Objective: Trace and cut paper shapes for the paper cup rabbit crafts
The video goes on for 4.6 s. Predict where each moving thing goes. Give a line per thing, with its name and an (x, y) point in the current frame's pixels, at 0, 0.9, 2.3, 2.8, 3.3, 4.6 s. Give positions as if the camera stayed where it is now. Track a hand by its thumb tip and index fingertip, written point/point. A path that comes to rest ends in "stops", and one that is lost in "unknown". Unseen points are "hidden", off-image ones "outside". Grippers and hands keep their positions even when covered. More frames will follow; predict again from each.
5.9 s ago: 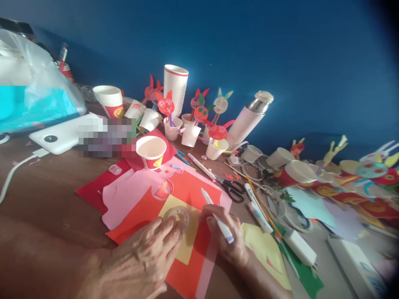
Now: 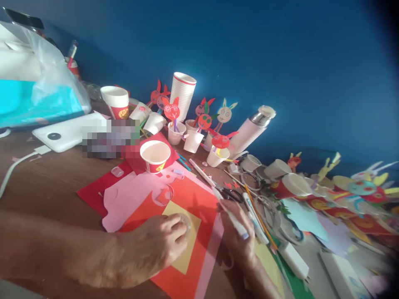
white marker pen: hidden (209, 232) (196, 217) stops
clear tape roll: (183, 224) (180, 189) (161, 198) stops
yellow paper square: (181, 237) (181, 237) (181, 237) (181, 237) hidden (188, 169)
black-handled scissors: (226, 192) (226, 192) (226, 192) (226, 192) (240, 200) (232, 172)
left hand: (177, 249)/(182, 246) (184, 197)/(194, 186) (171, 218)/(180, 210) (170, 219)/(179, 213) unknown
right hand: (226, 213)/(221, 204) (220, 221)/(210, 203) (236, 200)/(231, 191) (238, 196)/(231, 191) (255, 207)/(247, 205) (231, 184)/(227, 164)

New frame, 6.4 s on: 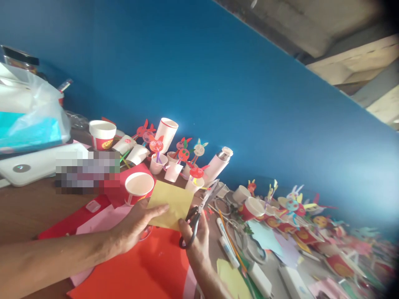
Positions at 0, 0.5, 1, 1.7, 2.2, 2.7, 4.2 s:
yellow paper square: (170, 206) (170, 208) (169, 208) (170, 216) (165, 240) (171, 219) (172, 217)
black-handled scissors: (198, 213) (194, 215) (190, 217) (199, 210) (199, 212) (205, 209) (204, 210)
left hand: (171, 205)/(173, 200) (172, 203)/(169, 201) (171, 205)/(169, 205) (168, 206)/(168, 205) (170, 234)/(176, 231) (173, 208)/(176, 208) (173, 211)/(181, 208)
right hand: (182, 219)/(186, 211) (179, 222)/(182, 211) (175, 228)/(177, 217) (190, 222)/(191, 213) (186, 227)/(187, 213) (190, 215)/(192, 208) (190, 217)/(191, 208)

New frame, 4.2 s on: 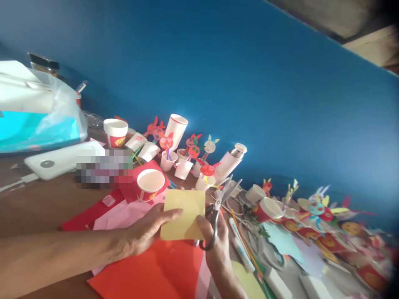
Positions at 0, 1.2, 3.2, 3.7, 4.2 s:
yellow paper square: (183, 215) (175, 199) hidden hidden hidden
black-handled scissors: (216, 209) (198, 222) (201, 226) stops
left hand: (184, 209)/(192, 206) (180, 196)/(179, 196) unknown
right hand: (201, 215)/(202, 206) (193, 241)/(188, 240) (196, 247)/(188, 229) (194, 248)/(191, 243) (194, 252)/(188, 243)

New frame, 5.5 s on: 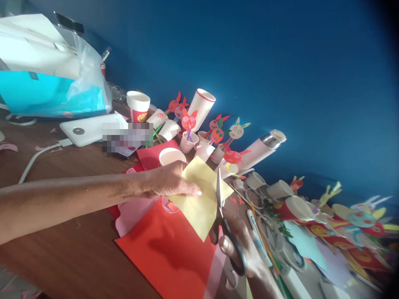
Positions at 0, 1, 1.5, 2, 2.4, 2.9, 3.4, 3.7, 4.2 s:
yellow paper square: (201, 196) (206, 192) (215, 183) (206, 184) (205, 185) (205, 184) (205, 184) (204, 184) hidden
black-handled scissors: (222, 216) (228, 213) (231, 208) (220, 209) stops
left hand: (202, 194)/(209, 194) (207, 183)/(203, 188) (213, 192)/(214, 199) (210, 188)/(218, 186) (211, 189)/(215, 179) (210, 188)/(211, 178) (208, 192)/(208, 181) (208, 192)/(210, 180) unknown
right hand: (223, 243)/(208, 227) (224, 232)/(216, 228) (223, 224)/(211, 220) (214, 226)/(206, 227) (215, 226)/(207, 232) (215, 225)/(207, 234) (215, 227)/(207, 230) stops

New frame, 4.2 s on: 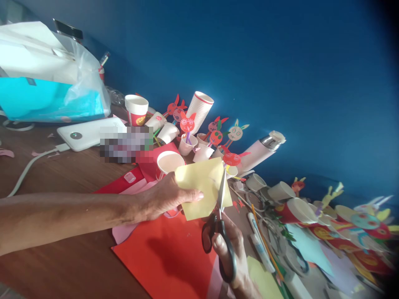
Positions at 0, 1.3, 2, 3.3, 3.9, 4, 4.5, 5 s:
yellow paper square: hidden (202, 191) (202, 190) (201, 190) (201, 189) (201, 190) (200, 189) (215, 184)
black-handled scissors: (219, 216) (218, 217) (218, 217) (218, 218) (218, 219) (217, 220) (218, 221) (228, 218)
right hand: (214, 236)/(207, 233) (213, 237)/(205, 226) (215, 239)/(205, 227) (214, 239)/(204, 225) (216, 244)/(204, 225) (215, 245)/(203, 225) (214, 244)/(203, 227) (229, 229)/(212, 222)

